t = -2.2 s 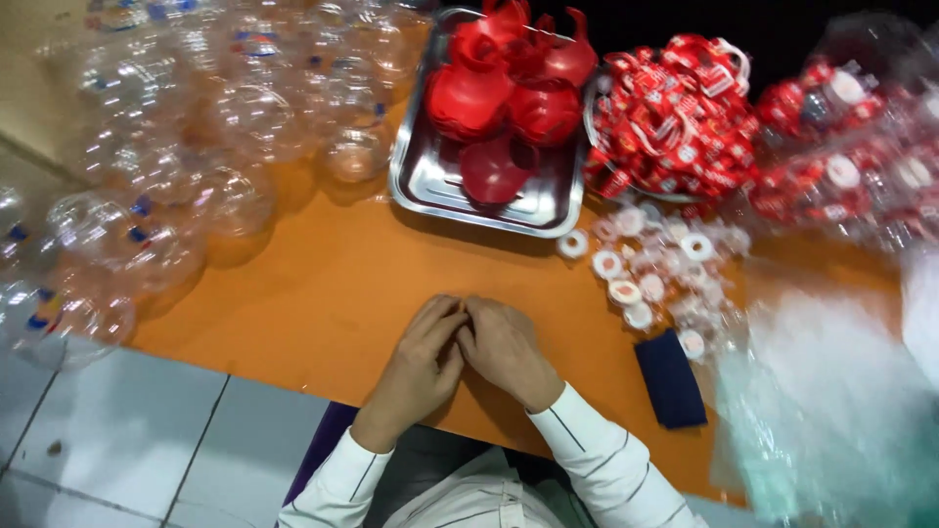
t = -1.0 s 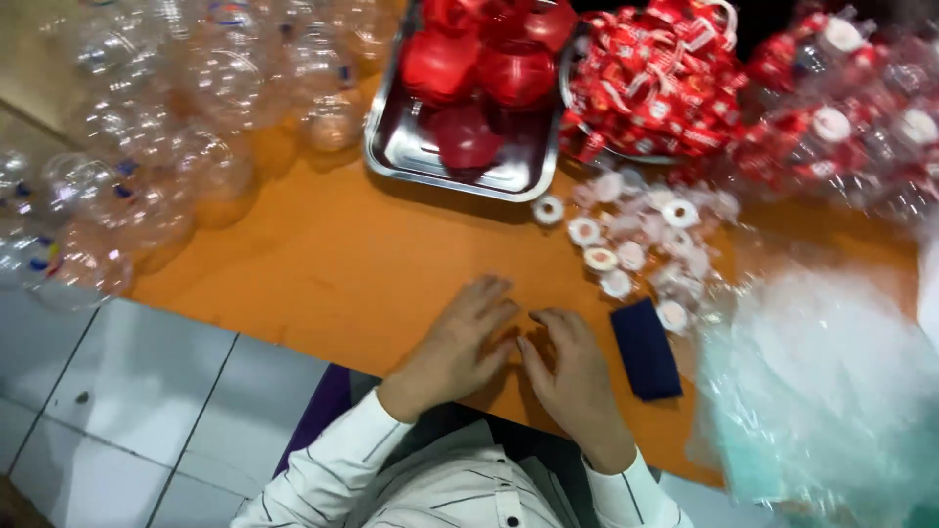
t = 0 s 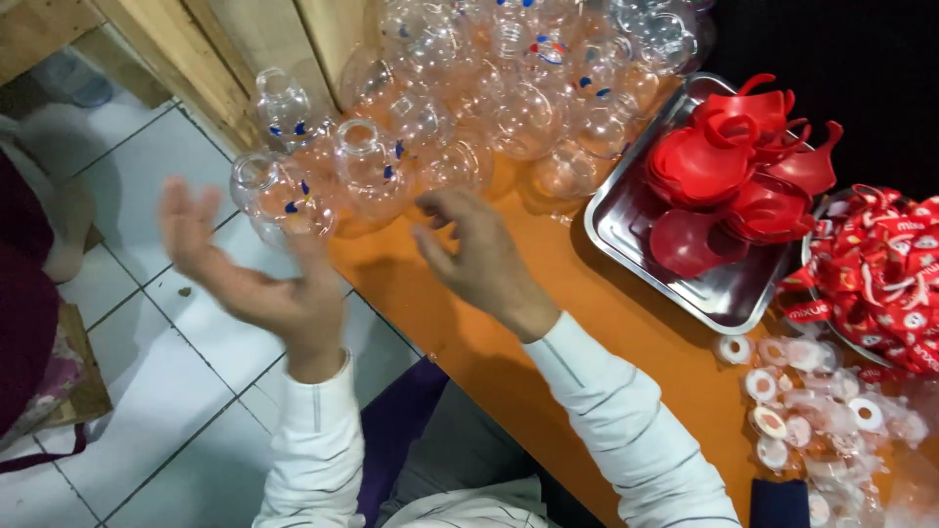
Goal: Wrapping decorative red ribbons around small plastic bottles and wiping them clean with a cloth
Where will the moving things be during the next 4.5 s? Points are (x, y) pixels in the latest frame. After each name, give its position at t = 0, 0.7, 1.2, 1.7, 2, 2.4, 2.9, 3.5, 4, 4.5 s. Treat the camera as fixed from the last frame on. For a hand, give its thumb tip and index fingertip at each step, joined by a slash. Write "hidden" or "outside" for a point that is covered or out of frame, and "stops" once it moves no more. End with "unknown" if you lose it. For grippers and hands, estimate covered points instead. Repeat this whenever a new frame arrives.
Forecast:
clear snowman-shaped plastic bottle: (283, 199) (432, 298) (655, 382) (667, 382) (676, 388) (703, 373) (695, 359) (682, 358) (694, 388) (688, 404)
dark blue cloth: (781, 505) (781, 505) (781, 505) (779, 514) (778, 508) (768, 423) (763, 363) (738, 368) (778, 394) (764, 405)
left hand: (287, 211)/(224, 191) (443, 354)/(404, 286) (671, 445)/(676, 370) (716, 464)/(705, 360) (711, 462)/(726, 363) (729, 430)/(767, 368) (715, 405)/(747, 359) (711, 397)/(744, 369) (738, 412)/(773, 382) (723, 435)/(764, 398)
right hand: (413, 232)/(412, 203) (440, 360)/(472, 286) (693, 498)/(717, 457) (758, 521)/(798, 513) outside (766, 485)/(804, 462) (761, 403)/(790, 365) (725, 415)/(761, 372) (866, 450)/(843, 439) (857, 434)/(833, 420)

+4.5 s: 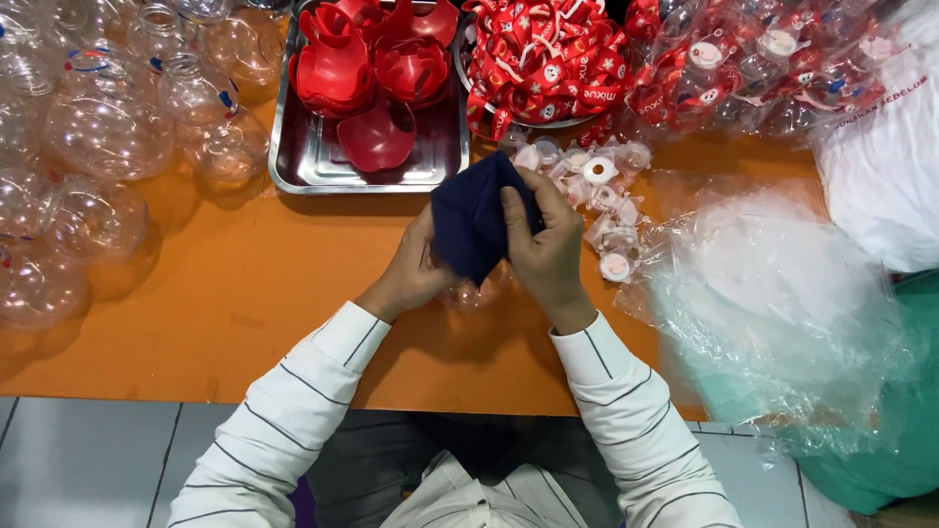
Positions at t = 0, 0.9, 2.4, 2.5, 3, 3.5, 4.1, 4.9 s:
clear snowman-shaped plastic bottle: (464, 261) (447, 221) (449, 217) (451, 218) (450, 227) (435, 211) (434, 207) (447, 237)
dark blue cloth: (480, 216) (462, 221) (446, 225) (450, 225) (478, 209) (445, 246) (441, 237) (485, 229)
left hand: (465, 262)/(469, 210) (460, 239)/(445, 185) (468, 263)/(443, 182) (467, 265)/(445, 182) (464, 256)/(433, 159) (412, 211)/(427, 167) (403, 197)/(418, 176) (417, 214)/(454, 183)
right hand: (511, 182)/(501, 186) (442, 242)/(471, 188) (430, 264)/(440, 189) (435, 266)/(439, 191) (470, 233)/(485, 174) (453, 260)/(449, 229) (436, 262)/(436, 233) (457, 246)/(448, 232)

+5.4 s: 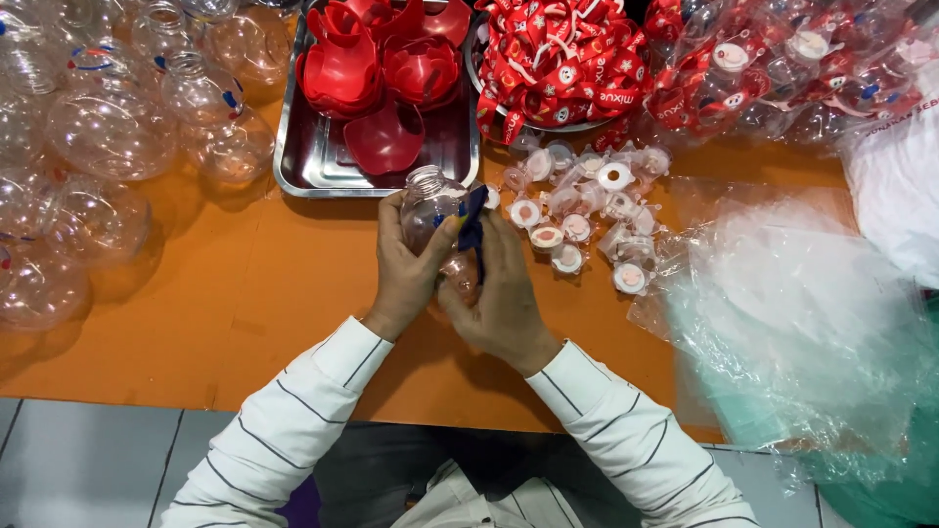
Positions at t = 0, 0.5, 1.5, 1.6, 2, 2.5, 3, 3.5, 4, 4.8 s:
clear snowman-shaped plastic bottle: (443, 232) (442, 220) (422, 211) (404, 200) (402, 201) (408, 210) (412, 217) (400, 208) (420, 220) (439, 239)
dark blue cloth: (472, 229) (482, 236) (436, 256) (432, 252) (430, 245) (437, 244) (454, 238) (429, 253) (459, 239) (467, 228)
left hand: (457, 223)/(424, 194) (442, 212)/(414, 183) (398, 193)/(410, 175) (371, 190)/(388, 163) (383, 205)/(382, 165) (387, 204)/(395, 170) (393, 210)/(394, 172) (372, 202)/(389, 170) (389, 207)/(403, 171) (398, 220)/(429, 184)
right hand: (450, 271)/(467, 212) (448, 250)/(458, 235) (428, 283)/(423, 235) (419, 293)/(423, 236) (409, 312)/(428, 233) (399, 324)/(423, 236) (458, 269)/(453, 219) (423, 308)/(407, 250) (464, 261)/(456, 209) (463, 258)/(470, 194)

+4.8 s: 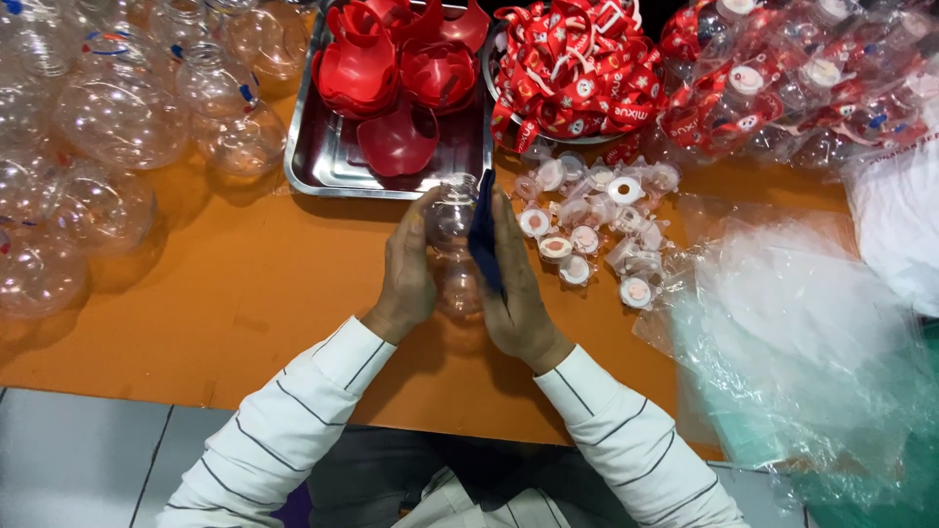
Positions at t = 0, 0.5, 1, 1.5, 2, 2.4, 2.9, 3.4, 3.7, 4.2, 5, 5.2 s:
clear snowman-shaped plastic bottle: (455, 243) (466, 245) (457, 237) (471, 228) (482, 236) (468, 258) (478, 286) (470, 257) (468, 261) (482, 292) (481, 277) (487, 282)
dark blue cloth: (484, 235) (466, 256) (477, 262) (513, 235) (529, 234) (509, 248) (511, 242) (480, 257) (481, 255) (509, 253) (523, 263) (529, 249)
left hand: (416, 223)/(446, 189) (409, 220)/(458, 187) (435, 227)/(446, 191) (452, 221)/(447, 176) (468, 233)/(476, 212) (443, 230)/(443, 212) (453, 237)/(481, 202) (441, 227)/(480, 227) (445, 230)/(486, 243) (468, 234)/(498, 282) (478, 247)/(478, 251) (469, 240)/(485, 260)
right hand: (478, 265)/(490, 201) (432, 316)/(429, 251) (473, 300)/(473, 244) (506, 248)/(509, 220) (483, 258)/(506, 214) (451, 284)/(490, 229) (454, 299)/(527, 199) (445, 286)/(453, 251) (460, 279)/(478, 226) (463, 293)/(502, 220) (523, 269)/(516, 276) (524, 269)/(511, 239)

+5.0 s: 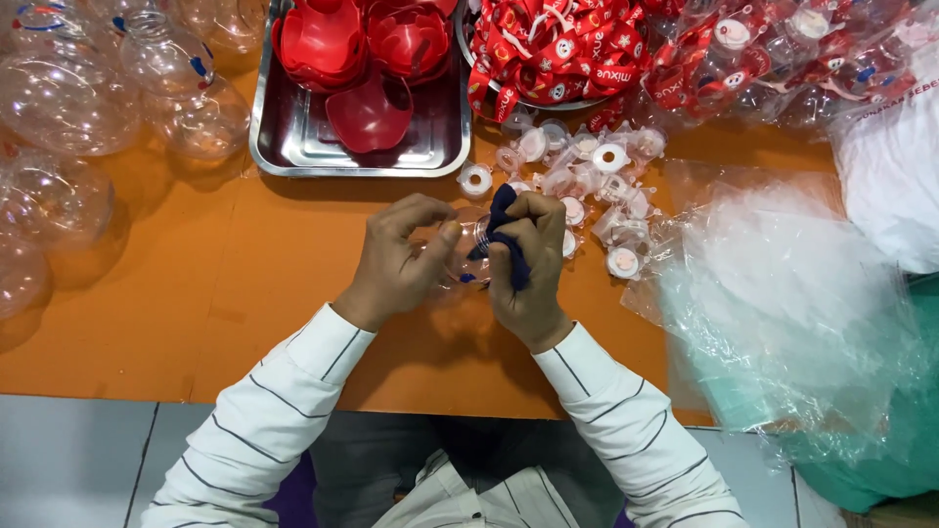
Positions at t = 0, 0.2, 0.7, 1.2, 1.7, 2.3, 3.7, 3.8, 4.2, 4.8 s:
clear snowman-shaped plastic bottle: (459, 254) (466, 258) (470, 251) (443, 223) (439, 226) (441, 224) (440, 222) (440, 225) (450, 214) (444, 207)
dark blue cloth: (502, 236) (507, 221) (503, 212) (443, 233) (465, 221) (482, 211) (467, 241) (481, 234) (476, 240) (497, 214)
left hand: (455, 222)/(457, 226) (446, 215)/(465, 235) (440, 209)/(466, 237) (404, 188)/(438, 234) (393, 192)/(437, 238) (395, 183)/(454, 217) (402, 190)/(441, 199) (401, 190)/(443, 191) (414, 184)/(435, 174) (417, 191)/(427, 166)
right hand: (502, 243)/(496, 250) (503, 242)/(488, 212) (521, 230)/(496, 187) (430, 274)/(416, 229) (442, 252)/(458, 193) (453, 240)/(478, 188) (484, 239)/(464, 229) (496, 229)/(475, 224) (481, 236)/(470, 225) (496, 231)/(481, 208)

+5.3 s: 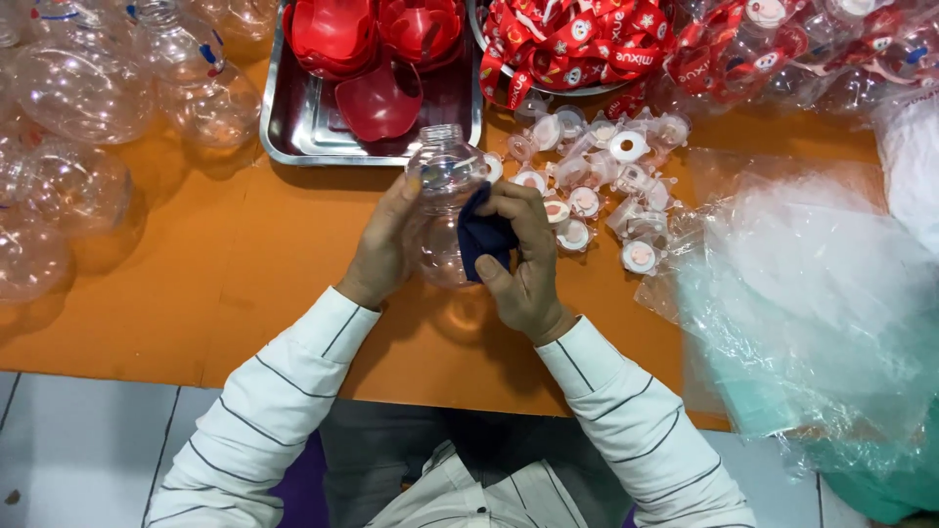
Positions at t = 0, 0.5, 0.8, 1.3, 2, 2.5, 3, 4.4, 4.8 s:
clear snowman-shaped plastic bottle: (448, 207) (448, 201) (444, 208) (456, 209) (468, 223) (474, 244) (448, 206) (406, 201) (402, 195)
dark blue cloth: (483, 233) (493, 230) (490, 218) (505, 214) (504, 219) (533, 206) (449, 245) (480, 225) (501, 228)
left hand: (415, 180)/(450, 155) (431, 183)/(442, 165) (424, 192)/(444, 169) (434, 179)/(455, 189) (465, 203)/(467, 208) (454, 219)/(484, 176) (418, 184)/(445, 162) (414, 217)/(372, 145) (402, 207)/(374, 155)
right hand: (480, 259)/(475, 210) (490, 249)/(483, 205) (508, 229)/(488, 202) (504, 211)/(495, 196) (493, 216)/(490, 205) (517, 186)/(514, 192) (423, 281)/(412, 248) (476, 216)/(459, 219) (487, 219)/(495, 217)

